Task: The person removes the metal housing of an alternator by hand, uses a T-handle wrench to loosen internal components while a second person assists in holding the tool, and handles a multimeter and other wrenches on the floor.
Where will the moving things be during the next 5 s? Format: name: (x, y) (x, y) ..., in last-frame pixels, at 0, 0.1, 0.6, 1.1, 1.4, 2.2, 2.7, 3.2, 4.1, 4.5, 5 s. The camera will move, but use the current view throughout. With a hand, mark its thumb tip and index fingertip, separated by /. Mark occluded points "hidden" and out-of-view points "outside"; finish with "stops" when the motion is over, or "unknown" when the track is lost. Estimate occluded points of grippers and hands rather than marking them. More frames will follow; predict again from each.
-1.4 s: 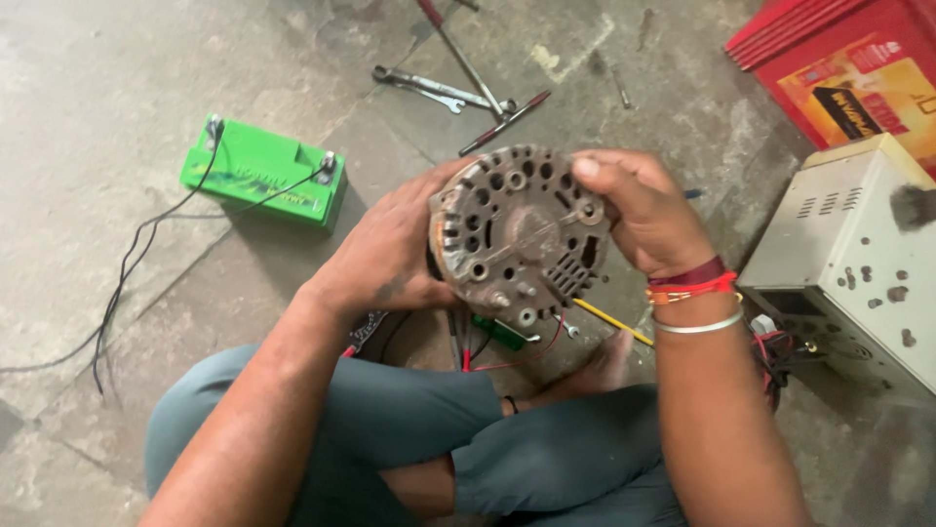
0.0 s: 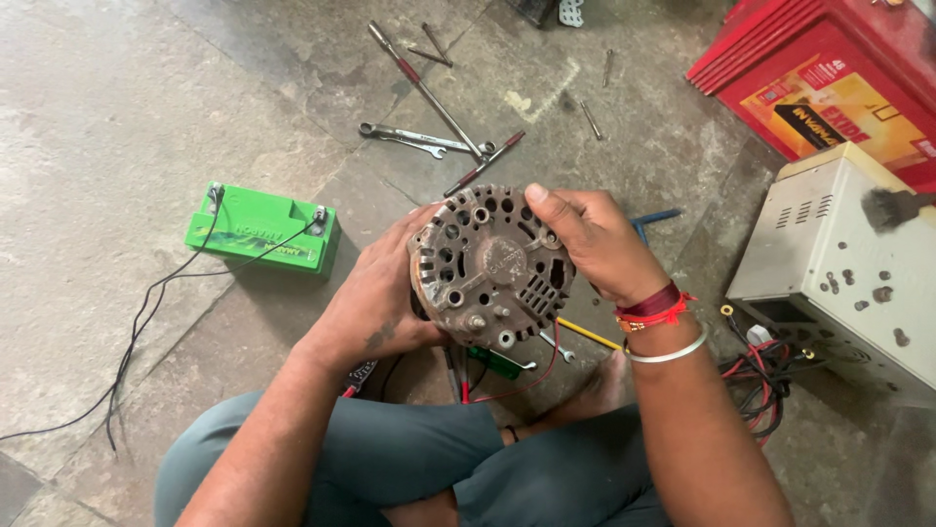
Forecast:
metal alternator: (491, 266) (492, 265) (490, 270) (486, 271) (482, 272) (483, 274) (480, 278) (474, 271) (467, 267) (458, 265) (471, 270)
left hand: (458, 333)/(442, 205) (456, 334)/(441, 205) (454, 348)/(446, 209) (449, 338)/(448, 203) (449, 338)/(447, 206) (438, 338)/(448, 209) (449, 337)/(447, 205) (447, 343)/(440, 200) (400, 298)/(424, 224) (381, 261)/(414, 254) (396, 258)/(408, 262)
right hand: (536, 193)/(519, 228) (538, 191)/(519, 226) (533, 200)/(513, 218) (522, 214)/(512, 167) (480, 375)/(491, 202) (492, 372)/(486, 199) (478, 370)/(487, 199) (461, 350)/(478, 187) (456, 351)/(477, 184) (454, 348)/(483, 177) (455, 354)/(479, 184)

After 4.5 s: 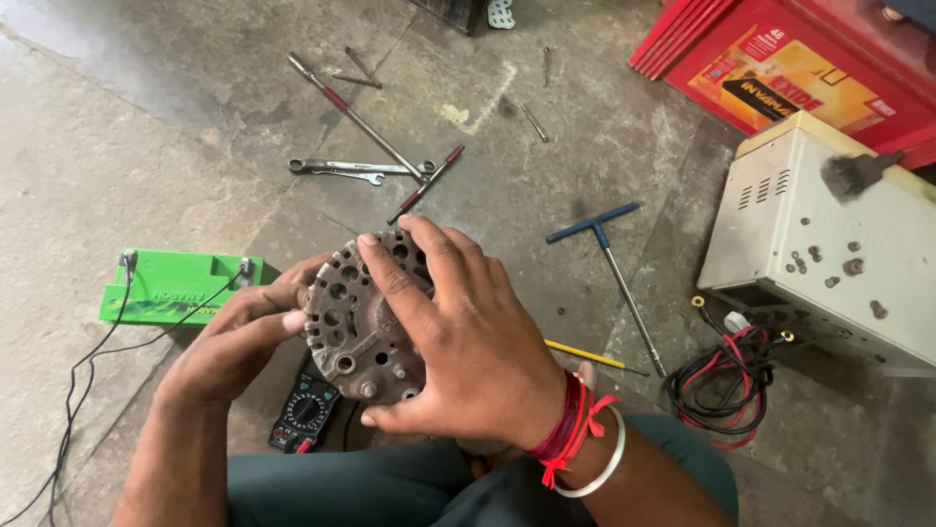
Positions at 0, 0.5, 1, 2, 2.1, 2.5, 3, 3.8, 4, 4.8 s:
metal alternator: (374, 318) (386, 323) (382, 324) (402, 322) (404, 319) (405, 325) stops
left hand: (293, 322)/(338, 304) (304, 320)/(331, 315) (329, 333)/(326, 306) (326, 310)/(326, 308) (327, 306)/(325, 309) (331, 305)/(322, 321) (322, 311)/(331, 318) (338, 316)/(337, 320) (333, 312)/(342, 311) (344, 336)/(339, 350)
right hand: (371, 415)/(367, 231) (373, 422)/(367, 238) (368, 432)/(395, 232) (436, 247)/(425, 233) (441, 236)/(426, 241) (435, 236)/(415, 249) (439, 229)/(430, 259) (435, 233)/(429, 267) (434, 233)/(429, 265) (428, 234)/(438, 265)

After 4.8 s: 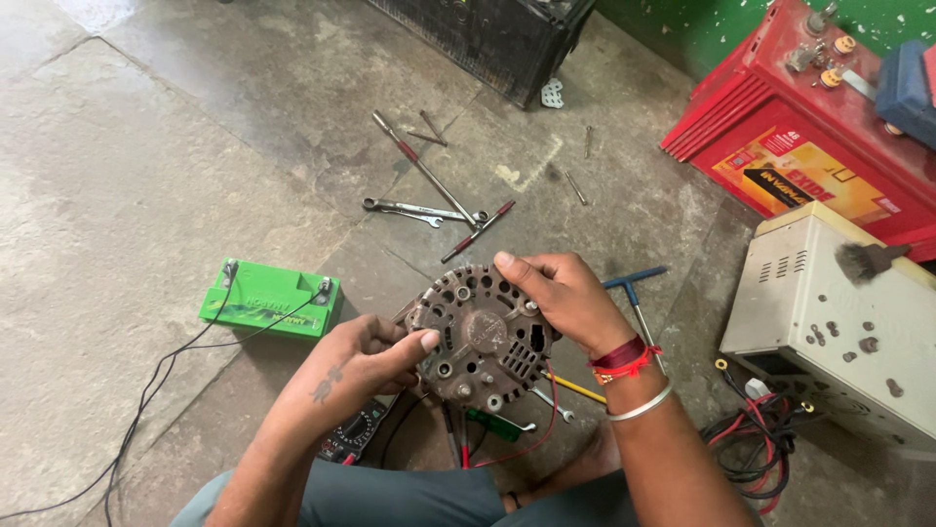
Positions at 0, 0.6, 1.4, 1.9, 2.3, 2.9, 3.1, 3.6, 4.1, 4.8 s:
metal alternator: (480, 337) (479, 332) (461, 324) (462, 326) (459, 328) (455, 337) (454, 339) (454, 330) (455, 333) (472, 331)
left hand: (429, 337)/(412, 354) (430, 330)/(398, 363) (438, 393)/(432, 273) (434, 392)/(434, 276) (435, 393)/(433, 278) (436, 433)/(407, 252) (450, 435)/(425, 266) (446, 353)/(432, 264) (444, 340)/(432, 263) (452, 381)/(421, 258)
right hand: (503, 260)/(500, 290) (503, 254)/(513, 296) (435, 407)/(476, 249) (446, 416)/(468, 255) (457, 417)/(460, 258) (460, 418)/(455, 265) (459, 420)/(452, 266) (456, 415)/(454, 264) (457, 411)/(451, 266) (527, 355)/(544, 242)

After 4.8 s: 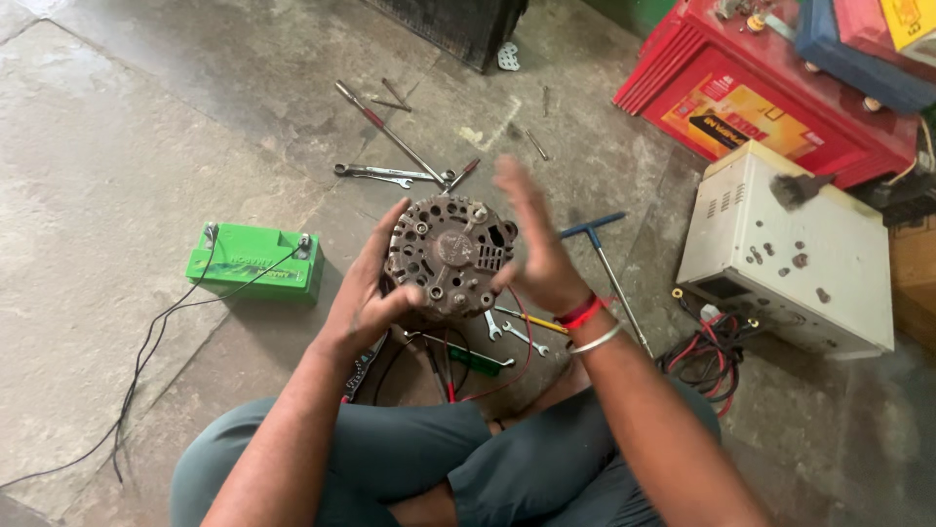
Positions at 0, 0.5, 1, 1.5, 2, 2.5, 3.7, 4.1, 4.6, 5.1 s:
metal alternator: (450, 258) (450, 259) (455, 226) (454, 233) (463, 239) (447, 246) (453, 249) (458, 253) (439, 257) (398, 280)
left hand: (435, 301)/(398, 198) (408, 315)/(398, 225) (425, 306)/(424, 280) (425, 307)/(426, 279) (424, 305)/(433, 282) (419, 299)/(426, 284) (425, 317)/(430, 303) (401, 308)/(367, 291) (339, 215)/(339, 214) (333, 329)/(308, 332)
right hand: (502, 274)/(509, 177) (487, 298)/(486, 289) (478, 284)/(498, 282) (484, 263)/(490, 264) (545, 219)/(542, 220) (461, 290)/(477, 223) (524, 190)/(503, 171) (514, 178)/(475, 217) (515, 237)/(498, 237) (524, 238)/(513, 227)

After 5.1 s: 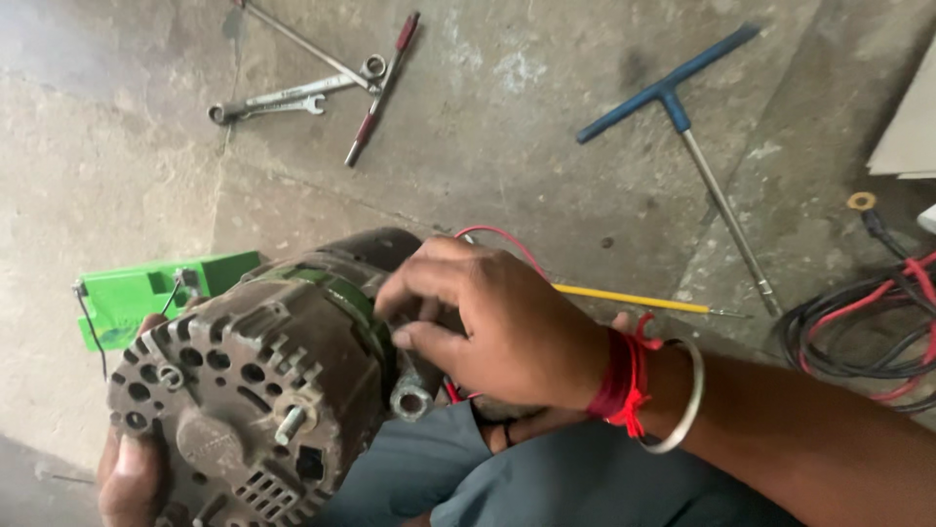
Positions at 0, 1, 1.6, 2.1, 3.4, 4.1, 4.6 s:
metal alternator: (256, 403) (252, 460) outside (194, 492) (215, 475) (248, 456) (197, 514)
blue T-handle wrench: (698, 158) (698, 158) (698, 158) (678, 208) (465, 506) (274, 455) (288, 400)
green-handled screwdriver: hidden hidden (427, 424) (458, 472) stops
left hand: (223, 448)/(239, 400) outside/(172, 398) outside outside/(108, 469) outside/(63, 439) outside/(139, 369) outside/(142, 388)
right hand: (402, 342)/(386, 313) (539, 288)/(532, 277) (492, 368)/(460, 319) (682, 254)/(683, 218) outside outside outside

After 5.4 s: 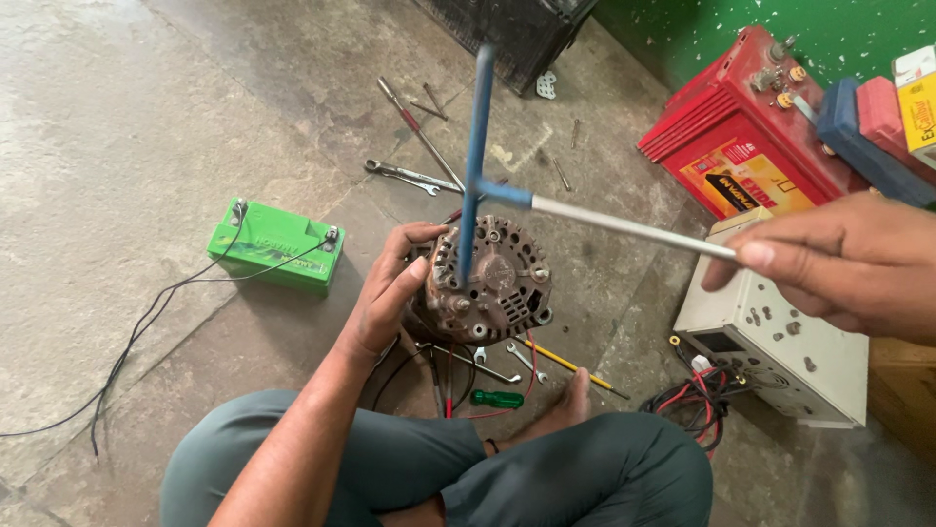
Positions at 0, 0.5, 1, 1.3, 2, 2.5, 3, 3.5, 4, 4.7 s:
metal alternator: (484, 280) (484, 277) (485, 281) (486, 277) (482, 270) (482, 271) (480, 271) (486, 279) (507, 300) (497, 293)
blue T-handle wrench: (553, 208) (549, 212) (559, 224) (568, 187) (655, 277) (605, 260) (588, 254) (594, 246) (586, 206) (691, 285)
left hand: (423, 264)/(441, 231) (431, 260)/(441, 231) (429, 261)/(438, 233) (438, 282)/(436, 229) (487, 342)/(425, 222) (455, 307)/(433, 224) (450, 296)/(432, 231) (465, 330)/(437, 235) (497, 361)/(447, 238) (501, 356)/(449, 236)
right hand: (729, 253)/(723, 288) (724, 255)/(715, 286) (731, 263)/(722, 293) (727, 267)/(710, 295) (597, 281)/(564, 259) (555, 266)/(539, 238) (543, 255)/(532, 222) (550, 264)/(538, 229) (572, 283)/(556, 258) (672, 342)/(645, 325)

